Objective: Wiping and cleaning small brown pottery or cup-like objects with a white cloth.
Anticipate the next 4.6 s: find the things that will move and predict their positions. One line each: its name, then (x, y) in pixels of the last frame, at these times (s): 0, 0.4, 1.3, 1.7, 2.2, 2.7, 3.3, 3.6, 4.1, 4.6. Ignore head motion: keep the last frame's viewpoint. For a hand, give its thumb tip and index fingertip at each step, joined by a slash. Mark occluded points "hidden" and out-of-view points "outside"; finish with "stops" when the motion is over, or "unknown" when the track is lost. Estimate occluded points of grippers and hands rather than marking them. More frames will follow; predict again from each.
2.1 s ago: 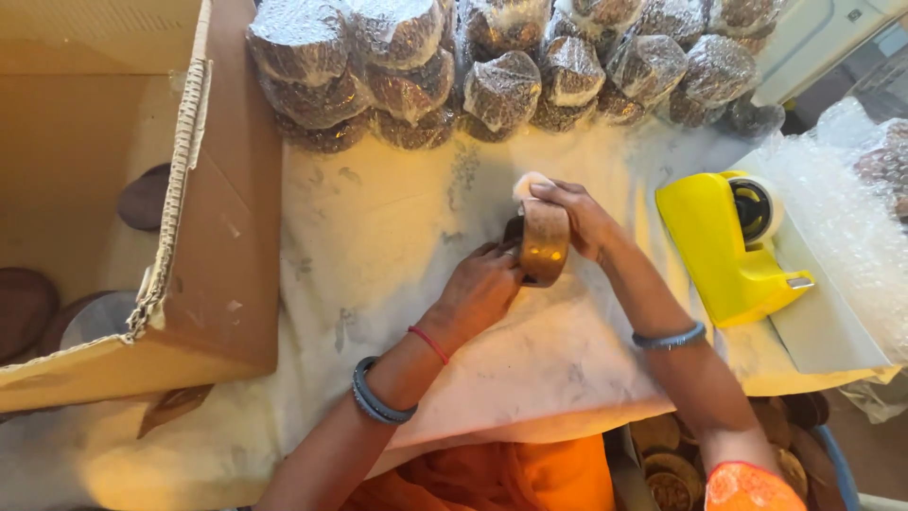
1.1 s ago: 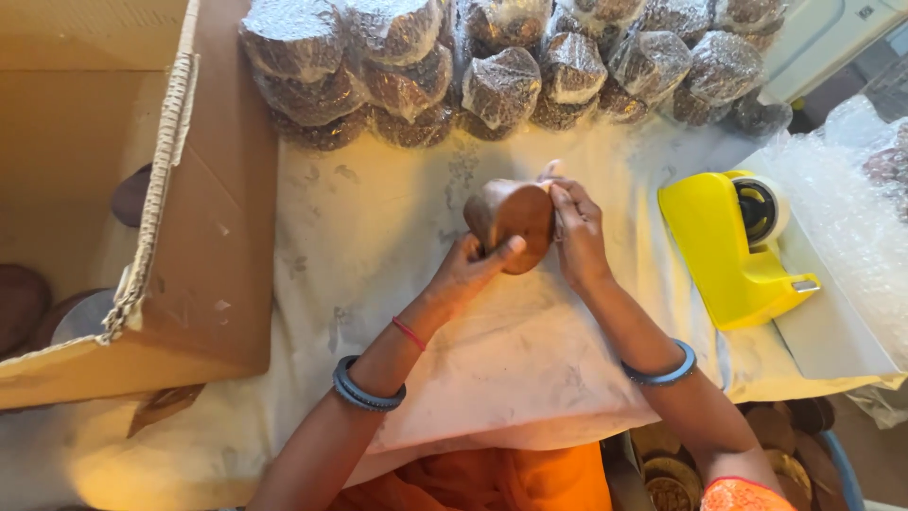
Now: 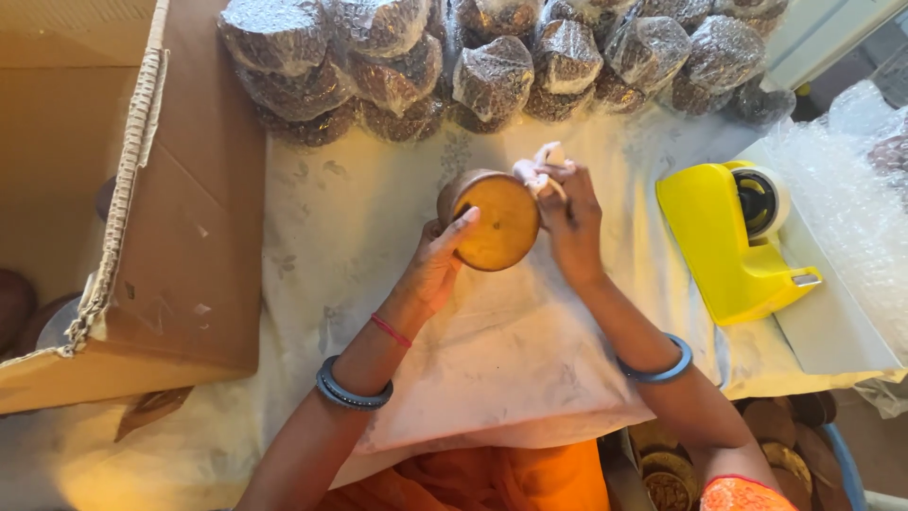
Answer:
brown wooden cup-like holder: (491, 220) (480, 222) (489, 230) (490, 232) (475, 232) (479, 231) (490, 230) (487, 231) (481, 233) (488, 227)
white cloth: (542, 170) (532, 211) (504, 202) (507, 193) (509, 218) (495, 242) (507, 218) (516, 215) (515, 218) (518, 227)
left hand: (464, 212)/(485, 209) (455, 201)/(465, 204) (472, 219)/(476, 191) (466, 217)/(474, 188) (453, 200)/(485, 197) (453, 202)/(502, 200) (479, 228)/(470, 176) (477, 220)/(473, 178) (467, 212)/(471, 178) (476, 216)/(471, 174)
right hand: (538, 194)/(531, 178) (522, 208)/(506, 198) (520, 236)/(497, 197) (508, 239)/(491, 200) (498, 257)/(486, 234) (491, 263)/(489, 233) (511, 252)/(495, 216) (508, 249)/(497, 210) (504, 250)/(498, 207) (512, 246)/(510, 207)

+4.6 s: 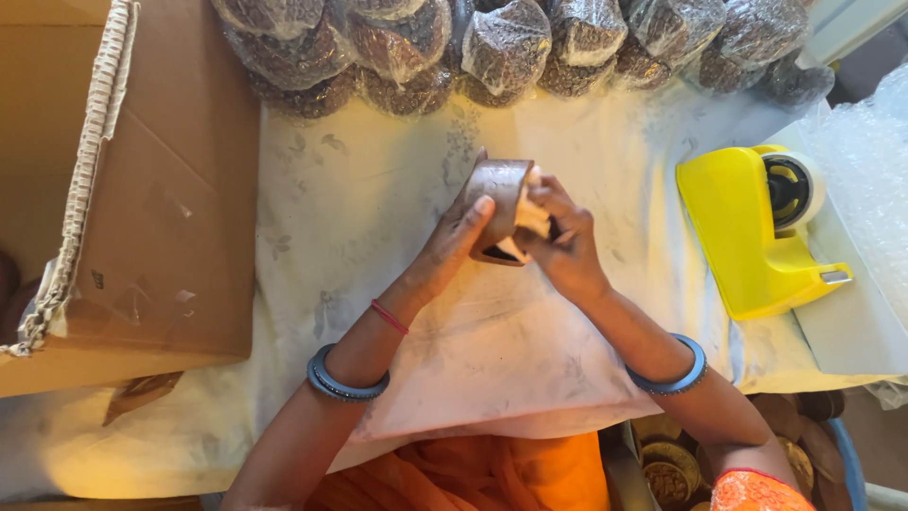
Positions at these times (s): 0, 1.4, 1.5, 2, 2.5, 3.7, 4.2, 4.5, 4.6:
brown wooden cup-like holder: (498, 210) (497, 218) (497, 219) (500, 220) (495, 211) (497, 223) (494, 224) (476, 209) (476, 211)
white cloth: (531, 210) (534, 182) (535, 175) (557, 162) hidden (548, 175) (539, 173) (537, 184) (500, 216)
left hand: (486, 198)/(482, 153) (485, 202)/(485, 155) (487, 204)/(485, 155) (483, 197)/(509, 188) (491, 207)/(475, 150) (497, 219)/(509, 182) (466, 190)/(491, 180) (440, 173)/(477, 174) (449, 175)/(491, 178)
right hand: (524, 230)/(523, 189) (531, 204)/(534, 179) (527, 210)/(526, 188) (547, 187)/(555, 159) (513, 238)/(502, 224) (535, 203)/(546, 166) (526, 196)/(533, 163) (532, 192)/(549, 157) (509, 226)/(508, 196)

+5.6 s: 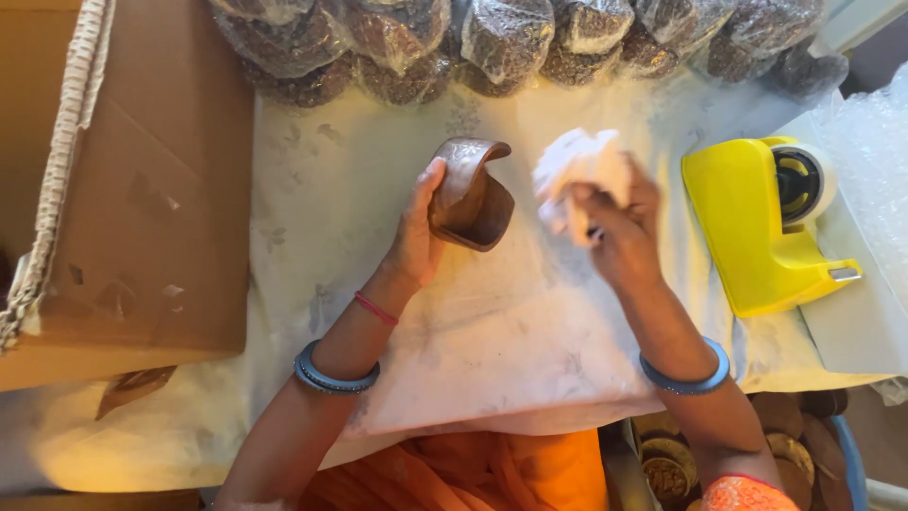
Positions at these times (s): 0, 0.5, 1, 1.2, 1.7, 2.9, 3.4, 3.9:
brown wooden cup-like holder: (471, 194) (498, 216) (502, 208) (483, 191) (496, 200) (494, 203) (495, 213) (478, 198)
white cloth: (579, 177) (542, 163) (559, 156) (557, 172) (532, 173) (558, 164) (533, 204) (553, 186)
left hand: (437, 161)/(480, 163) (479, 191)/(504, 170) (490, 194)/(509, 178) (459, 175)/(491, 179) (494, 199)/(488, 152) (504, 220)/(486, 145) (515, 249)/(504, 150) (446, 167)/(487, 158)
right hand: (573, 200)/(572, 177) (535, 195)/(529, 152) (555, 187)/(559, 139) (552, 184)/(567, 153) (517, 235)/(503, 213) (545, 185)/(547, 168) (530, 222)/(526, 198) (546, 171)/(563, 146)

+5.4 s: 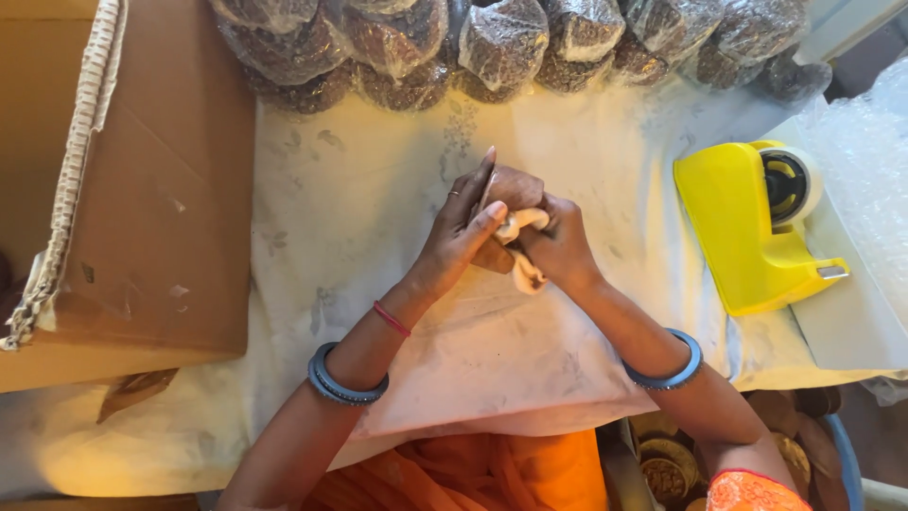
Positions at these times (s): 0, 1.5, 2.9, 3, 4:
brown wooden cup-like holder: (505, 210) (483, 213) (469, 199) (474, 202) (484, 200)
white cloth: (524, 244) (612, 122) (501, 193) (507, 195) (509, 196)
left hand: (498, 204)/(491, 153) (451, 175)/(487, 167) (450, 168)/(491, 173) (453, 170)/(492, 175) (461, 176)/(499, 183)
right hand: (512, 225)/(505, 216) (614, 180)/(620, 128) (511, 242)/(505, 183) (510, 226)/(520, 172) (489, 246)/(500, 208)

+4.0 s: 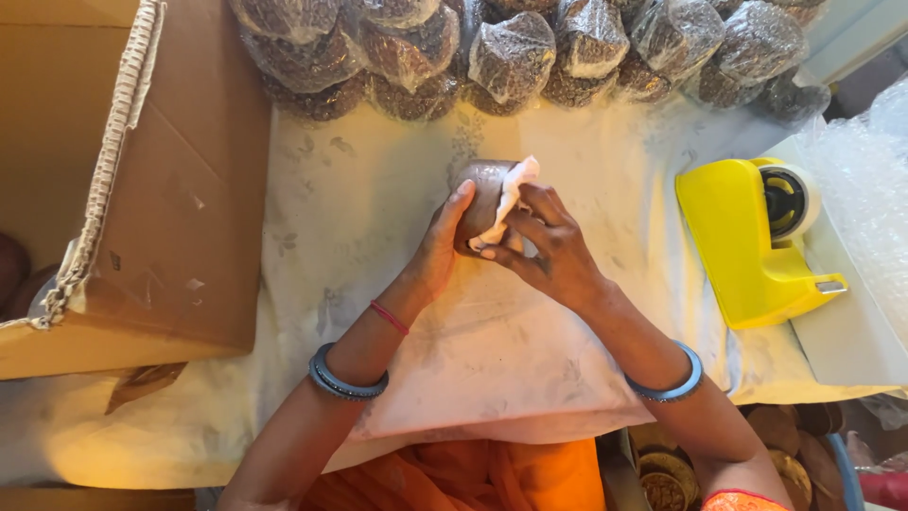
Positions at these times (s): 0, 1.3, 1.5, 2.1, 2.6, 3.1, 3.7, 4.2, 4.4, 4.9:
brown wooden cup-like holder: (484, 207) (504, 202) (487, 216) (490, 218) (486, 220) (488, 224) (487, 211) (498, 196) (506, 197) (503, 206)
white cloth: (508, 203) (525, 215) (504, 206) (521, 215) (495, 242) (509, 208) (520, 198) (531, 202) (529, 211) (529, 198)
left hand: (462, 183)/(499, 191) (485, 206)/(484, 155) (463, 185)/(490, 185) (468, 189)/(485, 161) (462, 185)/(483, 162) (488, 206)/(474, 150) (470, 191)/(488, 164) (477, 191)/(491, 163) (492, 203)/(486, 155) (491, 204)/(498, 155)
right hand: (488, 251)/(500, 214) (523, 212)/(516, 185) (512, 248)/(494, 209) (483, 264)/(495, 206) (486, 261)/(483, 223) (505, 244)/(497, 204) (501, 241)/(494, 206) (513, 220)/(507, 193) (532, 205)/(521, 177) (533, 205)/(521, 176)

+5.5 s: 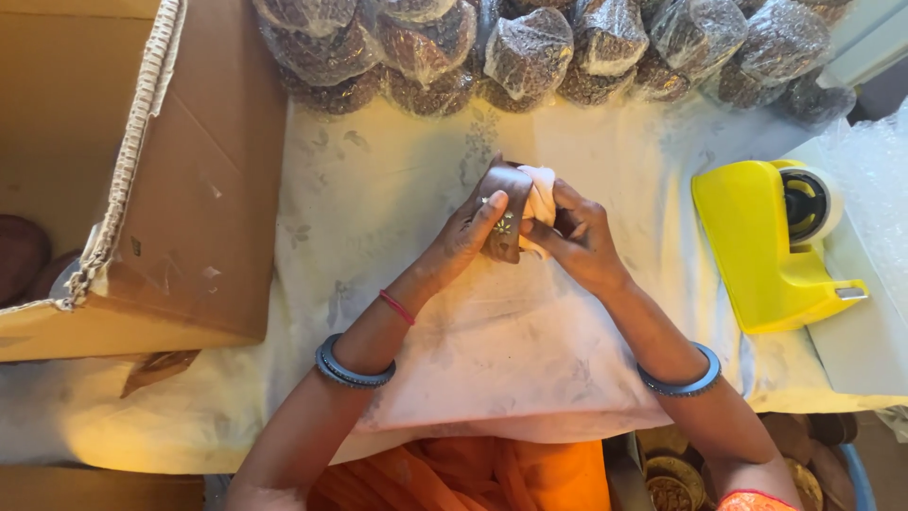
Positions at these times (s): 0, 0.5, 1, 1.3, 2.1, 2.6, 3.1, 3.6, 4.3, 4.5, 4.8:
brown wooden cup-like holder: (502, 213) (489, 203) (517, 222) (526, 232) (509, 206) (510, 210) (515, 217) (497, 204) (521, 186) (527, 188) (531, 179)
white cloth: (538, 199) (534, 200) (561, 168) (570, 176) (599, 155) (561, 186) (566, 183) (536, 185) (547, 205) (543, 202) (528, 228)
left hand: (498, 197)/(499, 157) (478, 173)/(518, 188) (515, 207)/(523, 187) (529, 231)/(529, 180) (481, 185)/(506, 182) (499, 198)/(502, 152) (502, 196)/(514, 161) (467, 168)/(510, 170) (513, 166)/(535, 168) (525, 173)/(537, 170) (527, 159)/(544, 156)
right hand: (524, 225)/(522, 179) (519, 239)/(523, 218) (557, 213)/(559, 169) (565, 185)/(561, 177) (605, 157)/(613, 143) (534, 206)/(535, 183) (542, 209)/(548, 177) (547, 221)/(546, 187) (533, 226)/(533, 196) (542, 239)/(530, 212) (539, 237)/(528, 215)

